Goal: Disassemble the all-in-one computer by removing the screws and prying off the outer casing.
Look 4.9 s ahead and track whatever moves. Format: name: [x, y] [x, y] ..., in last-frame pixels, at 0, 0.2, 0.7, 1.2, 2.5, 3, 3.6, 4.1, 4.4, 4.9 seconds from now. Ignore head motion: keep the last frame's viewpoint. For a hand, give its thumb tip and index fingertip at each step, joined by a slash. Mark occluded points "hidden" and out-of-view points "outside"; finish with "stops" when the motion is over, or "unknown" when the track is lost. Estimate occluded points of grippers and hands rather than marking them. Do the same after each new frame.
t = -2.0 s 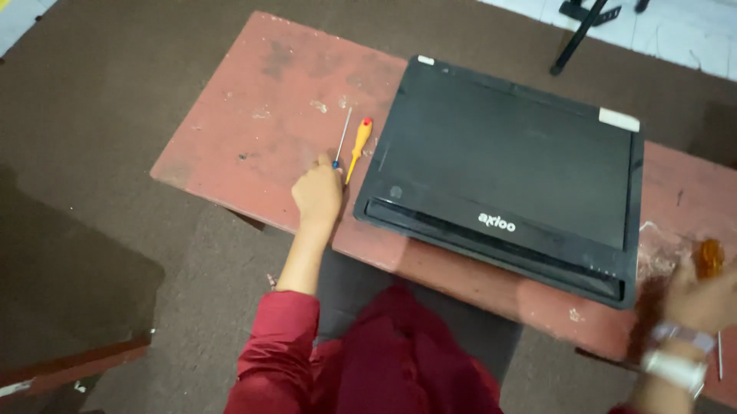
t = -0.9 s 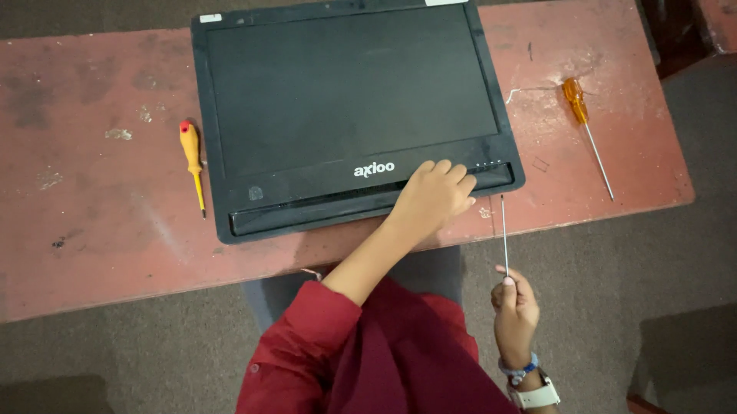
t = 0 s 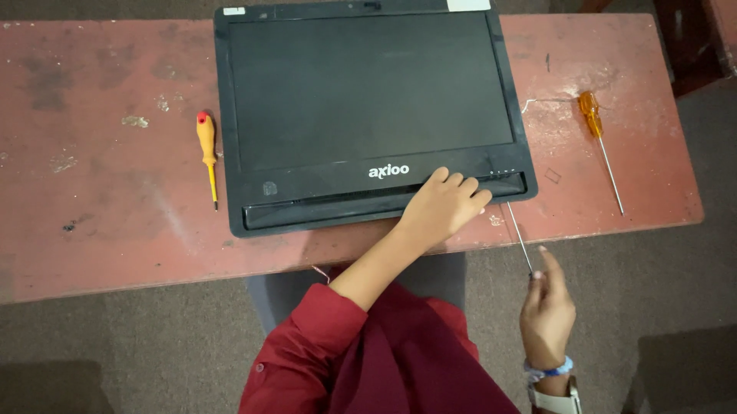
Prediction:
blue-handled screwdriver: [526, 255] [517, 242] [520, 243] [514, 242] [528, 241] [536, 241] [533, 241] [520, 241] stops
left hand: [476, 194]/[468, 206] [474, 195]/[469, 207] [456, 197]/[469, 209] [454, 196]/[468, 209] [506, 191]/[518, 203] [516, 188]/[528, 197] [496, 198]/[504, 209] [500, 196]/[508, 200] [505, 198]/[510, 201] [527, 196]/[522, 198]
right hand: [536, 276]/[540, 251] [519, 277]/[523, 255] [523, 279]/[527, 255] [516, 276]/[519, 254] [527, 267]/[528, 251] [535, 273]/[538, 253] [543, 282]/[539, 254] [518, 272]/[522, 251] [517, 274]/[522, 251] [525, 278]/[526, 254]

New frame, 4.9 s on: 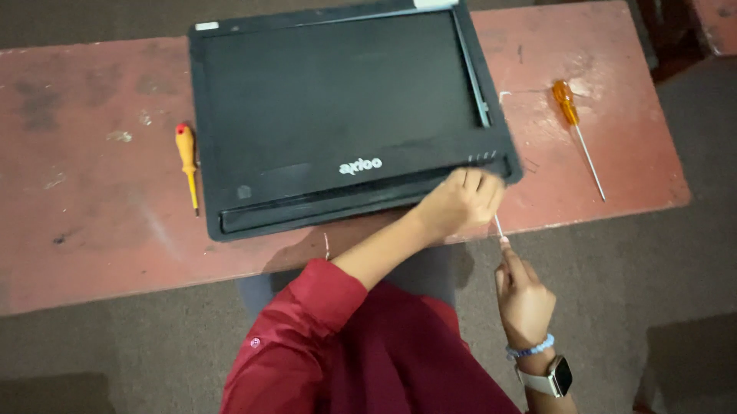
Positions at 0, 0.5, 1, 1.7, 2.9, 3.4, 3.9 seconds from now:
blue-handled screwdriver: [501, 233] [506, 233] [552, 159] [556, 137] stops
black Axioo front bezel: [349, 115] [355, 106] [344, 106] [350, 111] [176, 44] [296, 50] [299, 9]
left hand: [491, 185]/[488, 187] [505, 171]/[494, 179] [510, 167]/[499, 178] [240, 240]/[194, 207] [1, 304]/[10, 279] outside outside/[155, 399]
right hand: [506, 269]/[505, 245] [520, 270]/[514, 246] [544, 187]/[553, 180] [526, 159]/[526, 154] [523, 104]/[526, 90] [532, 164]/[521, 133] [525, 123]/[536, 117]

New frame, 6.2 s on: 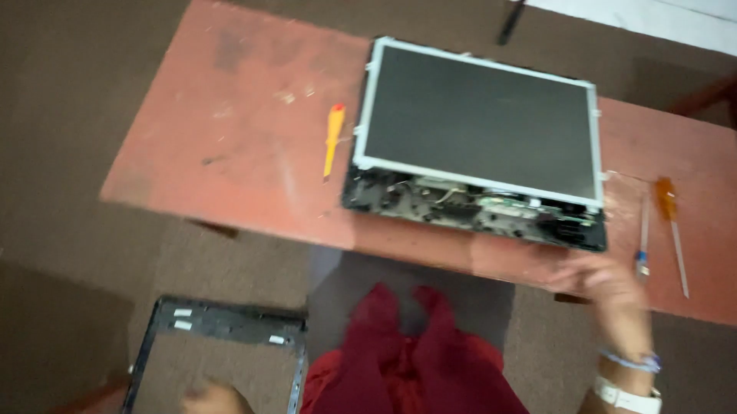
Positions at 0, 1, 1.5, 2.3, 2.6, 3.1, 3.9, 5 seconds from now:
long screwdriver with translucent orange handle: [674, 229] [674, 229] [674, 229] outside [535, 90] [456, 103] [447, 111] [450, 110]
black Axioo front bezel: [219, 380] [232, 345] stops
all-in-one computer body with LCD panel: [478, 140] [507, 137] [492, 142] [540, 117] stops
left hand: [193, 357]/[172, 375] [357, 190]/[346, 162] [343, 184]/[334, 155] [356, 186]/[341, 154] [401, 182]/[371, 147] [406, 176]/[383, 136] stops
right hand: [594, 273]/[579, 281] [649, 227]/[672, 236] [667, 194]/[662, 188] outside [564, 75]/[654, 20] [470, 85]/[515, 19] [466, 87]/[509, 29] [465, 88]/[515, 24]

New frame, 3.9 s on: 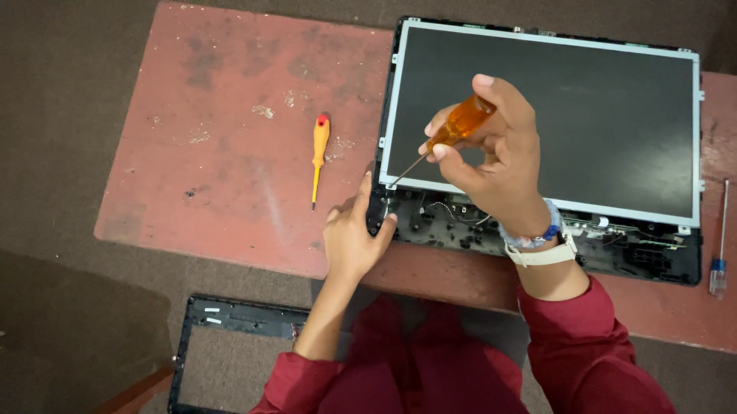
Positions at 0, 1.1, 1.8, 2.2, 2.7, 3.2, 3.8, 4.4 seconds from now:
long screwdriver with translucent orange handle: [432, 148] [435, 147] [431, 152] [401, 137] [407, 133] [397, 152] [394, 152] [391, 165]
left hand: [390, 215]/[366, 174] [388, 215]/[364, 173] [389, 213]/[365, 176] [394, 169]/[400, 171] [412, 159]/[397, 173] [420, 177]/[411, 167] [405, 169]/[397, 177] [399, 175]/[400, 176]
right hand: [435, 146]/[477, 82] [436, 144]/[483, 79] [434, 149]/[463, 85] [404, 158]/[390, 72] [391, 163]/[397, 147] [424, 146]/[415, 111] [423, 127]/[433, 92] [426, 144]/[395, 101]

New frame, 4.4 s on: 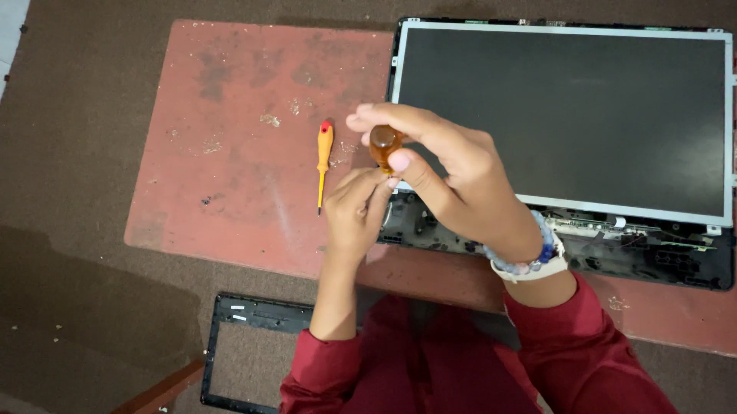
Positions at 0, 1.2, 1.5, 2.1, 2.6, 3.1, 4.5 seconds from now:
long screwdriver with translucent orange handle: [389, 168] [407, 161] [403, 163] [389, 163] [392, 158] [341, 173] [365, 158]
left hand: [392, 180]/[394, 180] [399, 177]/[394, 182] [396, 185]/[402, 170] [394, 187]/[394, 175] [394, 182]/[391, 180] [381, 186]/[375, 192] [394, 181]/[384, 186]
right hand: [394, 154]/[366, 111] [386, 154]/[389, 115] [393, 159]/[389, 86] [386, 152]/[375, 99] [368, 162]/[373, 102] [462, 75]/[463, 46] [429, 165]/[431, 130]

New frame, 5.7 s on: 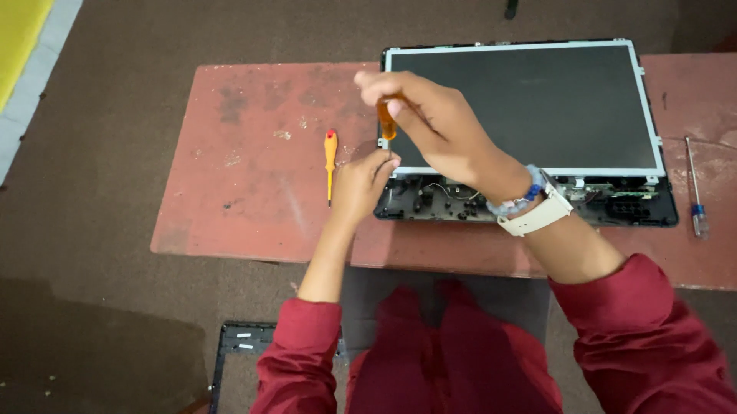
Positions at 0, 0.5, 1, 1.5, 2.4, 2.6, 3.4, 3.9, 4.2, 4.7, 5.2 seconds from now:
long screwdriver with translucent orange handle: [389, 136] [391, 131] [392, 134] [380, 133] [313, 138] [298, 155] [145, 367] [181, 357] [224, 321] [313, 219] [381, 168]
all-in-one computer body with LCD panel: [521, 131] [521, 131] [521, 131] [521, 131] [521, 131] [521, 131] [521, 131] [521, 131] [521, 131] [503, 132] [475, 136]
left hand: [394, 161]/[394, 161] [398, 156]/[391, 157] [399, 164]/[389, 158] [396, 166]/[388, 168] [383, 155]/[380, 166] [374, 160]/[374, 170] [207, 306]/[215, 314] [237, 315]/[242, 321] [287, 289]/[292, 296] [371, 189]/[376, 201] [444, 198]/[440, 203]
right hand: [388, 108]/[371, 82] [382, 149]/[384, 140] [385, 143]/[379, 139] [399, 139]/[397, 118] [424, 155]/[422, 126] [399, 179]/[396, 151] [275, 155]/[278, 155] [295, 164]/[286, 148] [549, 175]/[553, 159] [572, 230]/[591, 240] [454, 278]/[460, 250]

